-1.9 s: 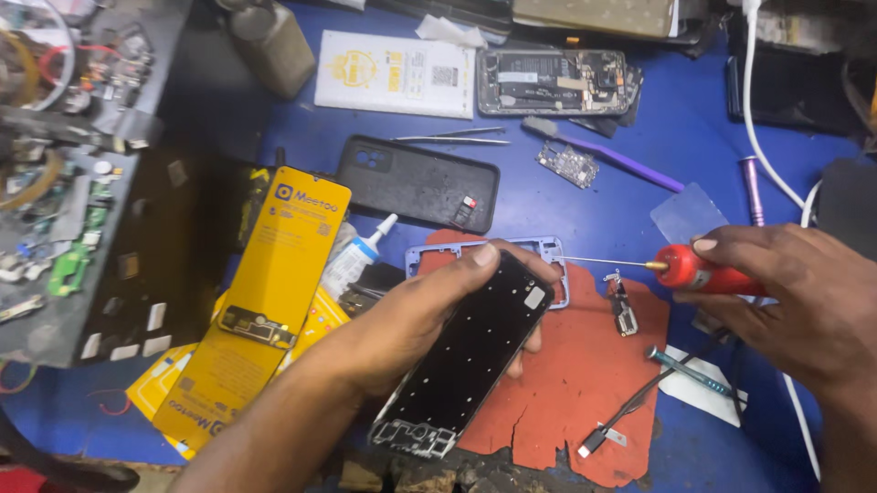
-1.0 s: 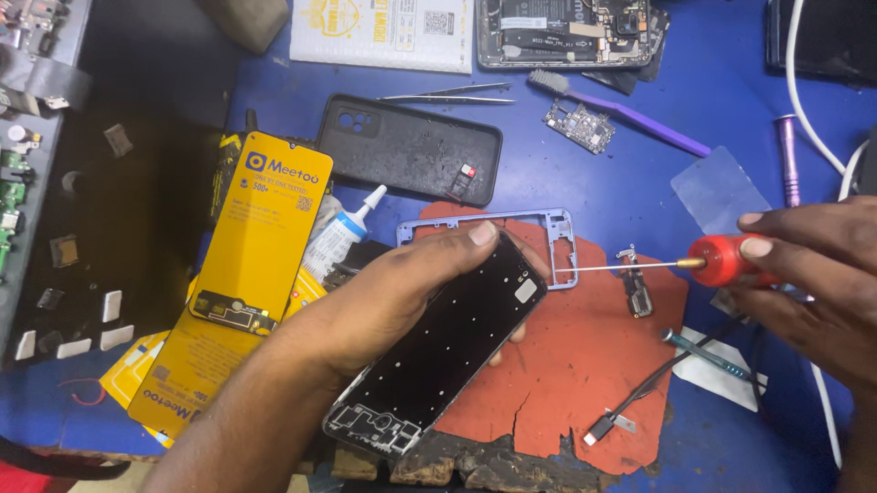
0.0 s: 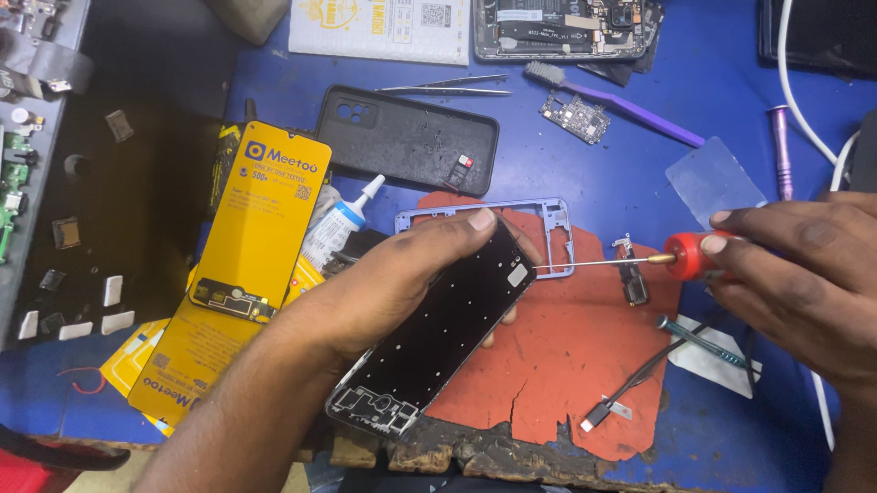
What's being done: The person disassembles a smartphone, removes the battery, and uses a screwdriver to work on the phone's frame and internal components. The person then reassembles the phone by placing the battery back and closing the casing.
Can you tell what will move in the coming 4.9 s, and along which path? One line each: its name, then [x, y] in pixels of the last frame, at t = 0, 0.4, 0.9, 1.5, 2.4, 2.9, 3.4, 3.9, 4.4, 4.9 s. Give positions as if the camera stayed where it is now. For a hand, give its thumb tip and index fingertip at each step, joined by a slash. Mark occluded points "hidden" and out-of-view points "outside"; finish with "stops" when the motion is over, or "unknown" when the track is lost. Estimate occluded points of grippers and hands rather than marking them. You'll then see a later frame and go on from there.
black phone chassis with white dots: [434, 329] [444, 319] [518, 304] [522, 322] [523, 326] stops
red rotary glue remover tool with metal rod: [695, 256] [708, 253] [705, 264] [687, 262] [683, 265] [677, 270] [674, 269] stops
left hand: [486, 213]/[516, 268] [482, 199]/[532, 250] [478, 175]/[577, 182] [491, 193]/[572, 223] [495, 194]/[577, 222] [483, 193]/[579, 227] [486, 193]/[585, 225] [489, 192]/[588, 233] [482, 189]/[581, 228] [483, 187]/[581, 226]
right hand: [700, 277]/[711, 241] [713, 273]/[736, 231] [680, 287]/[750, 234] [665, 290]/[726, 236] [665, 288]/[719, 237] [662, 288]/[708, 247] [662, 294]/[709, 245] [656, 302]/[704, 251] [655, 294]/[700, 243] [651, 295]/[702, 243]

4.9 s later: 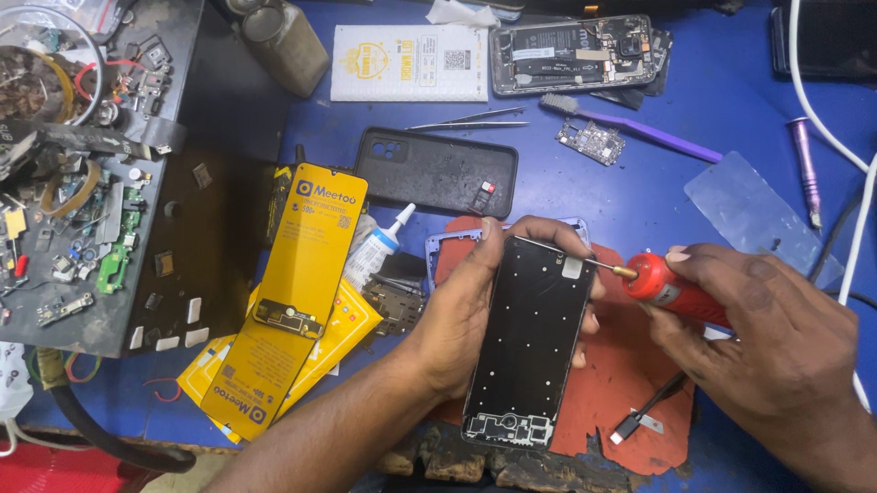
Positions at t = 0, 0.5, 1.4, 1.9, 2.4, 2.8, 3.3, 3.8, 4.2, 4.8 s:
black phone chassis with white dots: [528, 344] [525, 343] [525, 341] [520, 333] [519, 335] [515, 332] [505, 322] [482, 319] stops
red rotary glue remover tool with metal rod: [662, 283] [658, 284] [650, 292] [641, 294] [643, 289] [638, 296] [648, 294] [704, 257] stops
left hand: [486, 217]/[575, 247] [482, 216]/[571, 246] [478, 213]/[572, 248] [464, 203]/[564, 239] [463, 202]/[566, 239] [457, 202]/[560, 237] [466, 201]/[557, 224] [467, 200]/[554, 229] [465, 199]/[551, 229] [456, 195]/[547, 225]
right hand: [651, 308]/[687, 258] [649, 314]/[680, 263] [643, 316]/[674, 265] [636, 317]/[664, 265] [638, 313]/[666, 264] [630, 317]/[658, 266] [642, 319]/[671, 264] [698, 274]/[733, 241] [688, 278]/[726, 240] [699, 265]/[734, 236]

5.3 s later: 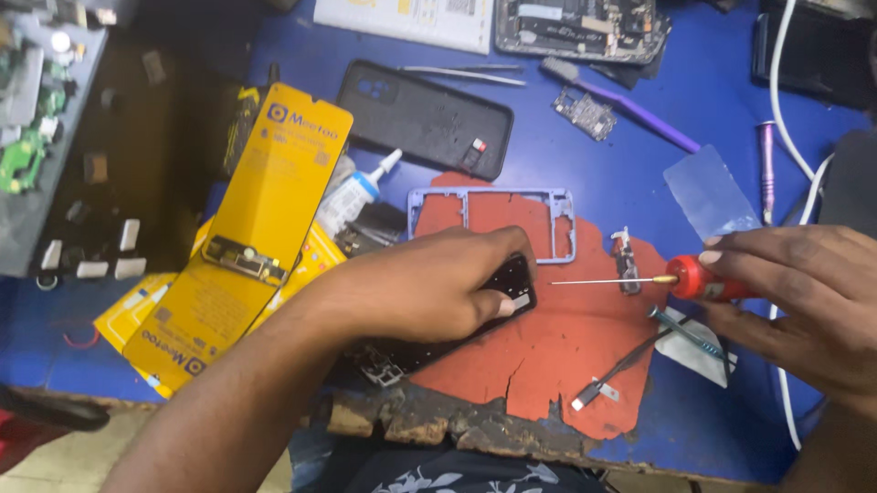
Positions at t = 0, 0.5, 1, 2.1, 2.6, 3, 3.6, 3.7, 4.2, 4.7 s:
black phone chassis with white dots: [445, 322] [473, 324] [461, 340] [469, 335] [473, 331] [476, 330] [467, 346] [460, 365] [497, 401] [478, 449]
red rotary glue remover tool with metal rod: [699, 279] [650, 342] [639, 358] [633, 372] [621, 371] [616, 371] [647, 383] [665, 400] [686, 449] [616, 486]
left hand: [504, 308]/[515, 274] [449, 344]/[477, 281] [449, 325]/[501, 287] [447, 314]/[499, 281] [449, 312]/[495, 283] [453, 312]/[499, 281] [473, 338]/[522, 294] [483, 355]/[530, 316] [515, 371]/[526, 335] outside/[615, 430]
right hand: [699, 298]/[716, 261] [657, 352]/[669, 331] [648, 371]/[656, 353] [642, 386]/[650, 367] [627, 388]/[639, 355] [619, 388]/[631, 357] [643, 411]/[663, 354] [652, 426]/[672, 360] [638, 450]/[747, 436] outside/[690, 446]

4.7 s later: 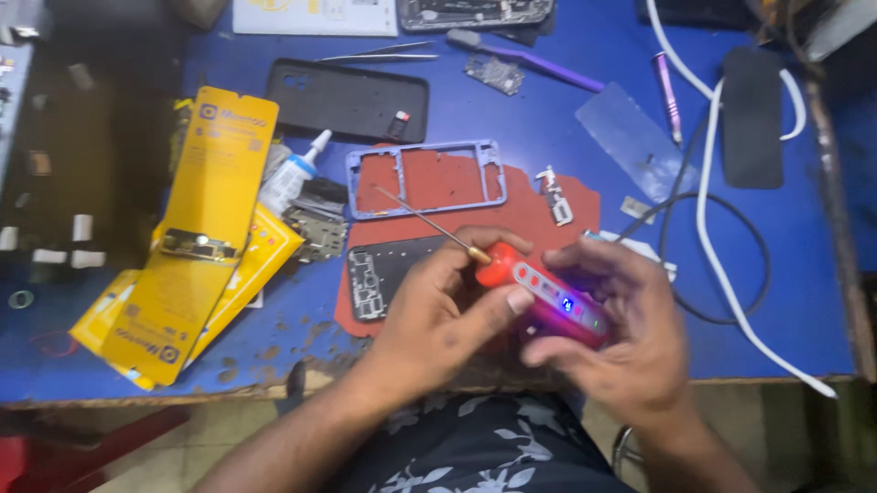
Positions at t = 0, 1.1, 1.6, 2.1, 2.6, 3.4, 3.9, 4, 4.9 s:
black phone chassis with white dots: [411, 277] [411, 258] [412, 248] [410, 245] [405, 243] [396, 242] [388, 242] [387, 241] [376, 240]
red rotary glue remover tool with metal rod: [532, 288] [576, 297] [571, 294] [558, 295] [538, 295] [516, 298] [495, 300] [492, 299] [465, 302]
left hand: [527, 298]/[525, 245] [364, 312]/[344, 234] [366, 301]/[339, 230] [368, 301]/[338, 227] [365, 298]/[335, 224] [359, 298]/[330, 220] [353, 299]/[326, 221] stops
right hand: [530, 342]/[588, 245] [578, 316]/[574, 271] [575, 311]/[566, 268] [560, 313]/[548, 264] [542, 314]/[528, 267] [525, 321]/[511, 271] [500, 321]/[488, 270] [497, 322]/[487, 269] [471, 332]/[466, 273]

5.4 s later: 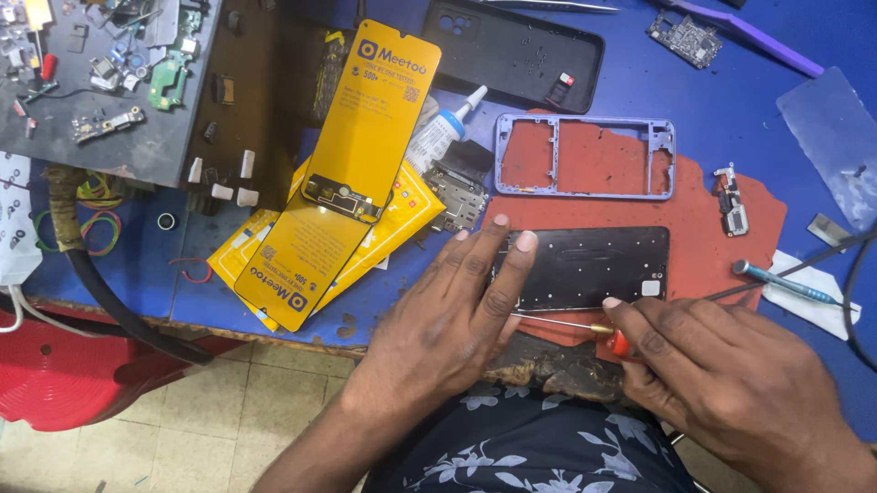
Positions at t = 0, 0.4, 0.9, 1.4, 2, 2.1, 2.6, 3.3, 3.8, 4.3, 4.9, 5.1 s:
black phone chassis with white dots: [580, 270] [584, 274] [620, 301] [641, 320] [566, 238] [563, 240] [558, 243] [564, 246] [537, 213] [529, 233] [497, 259] [491, 259]
red rotary glue remover tool with metal rod: [621, 342] [651, 353] [715, 411] [728, 395] [746, 385] [740, 383] [718, 394] [679, 397] [734, 389] [714, 398] [706, 410] [696, 413]
left hand: [517, 318]/[525, 236] [514, 320]/[514, 237] [590, 385]/[534, 326] [623, 375]/[620, 318] [573, 284]/[583, 271] [570, 283]/[578, 273] [565, 289]/[575, 273] [571, 291]/[580, 271] [546, 258]/[569, 228] [541, 343]/[572, 229] [568, 407]/[531, 190] [574, 403]/[530, 187]
right hand: [625, 386]/[621, 310] [646, 389]/[646, 311] [764, 407]/[673, 351] [752, 410]/[686, 327] [722, 396]/[752, 347] [720, 397]/[747, 346] [705, 397]/[719, 354] [668, 414]/[683, 358] [695, 406]/[727, 340] [689, 408]/[719, 355] [685, 413]/[708, 373] [680, 421]/[698, 372]

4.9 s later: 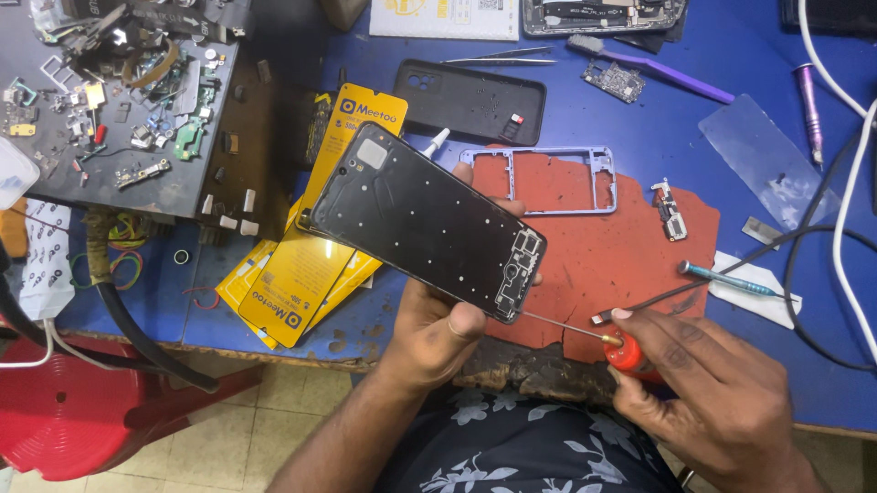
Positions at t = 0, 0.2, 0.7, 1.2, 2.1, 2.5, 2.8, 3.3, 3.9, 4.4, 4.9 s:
black phone chassis with white dots: [429, 223] [424, 222] [427, 239] [425, 245] [431, 278] [451, 279] [461, 285] [477, 287] [487, 295] stops
red rotary glue remover tool with metal rod: [629, 355] [625, 360] [639, 358] [635, 366] [614, 377] [615, 380] [607, 382] [596, 377] [591, 384] [585, 385] [579, 391]
left hand: [477, 317]/[462, 178] [480, 312]/[461, 175] [487, 332]/[461, 181] [491, 337]/[461, 193] [502, 375]/[458, 210] [534, 357]/[484, 222] [541, 373]/[494, 224] [545, 392]/[509, 227] [571, 359]/[513, 240] [576, 345]/[512, 238] [569, 340]/[507, 238]
right hand: [616, 362]/[625, 321] [616, 372]/[619, 322] [635, 368]/[646, 318] [629, 372]/[634, 324] [616, 393]/[617, 334] [614, 391]/[619, 333] [604, 394]/[612, 335] [587, 385]/[598, 327] [586, 394]/[594, 335] [575, 395]/[581, 332] [573, 400]/[577, 338]

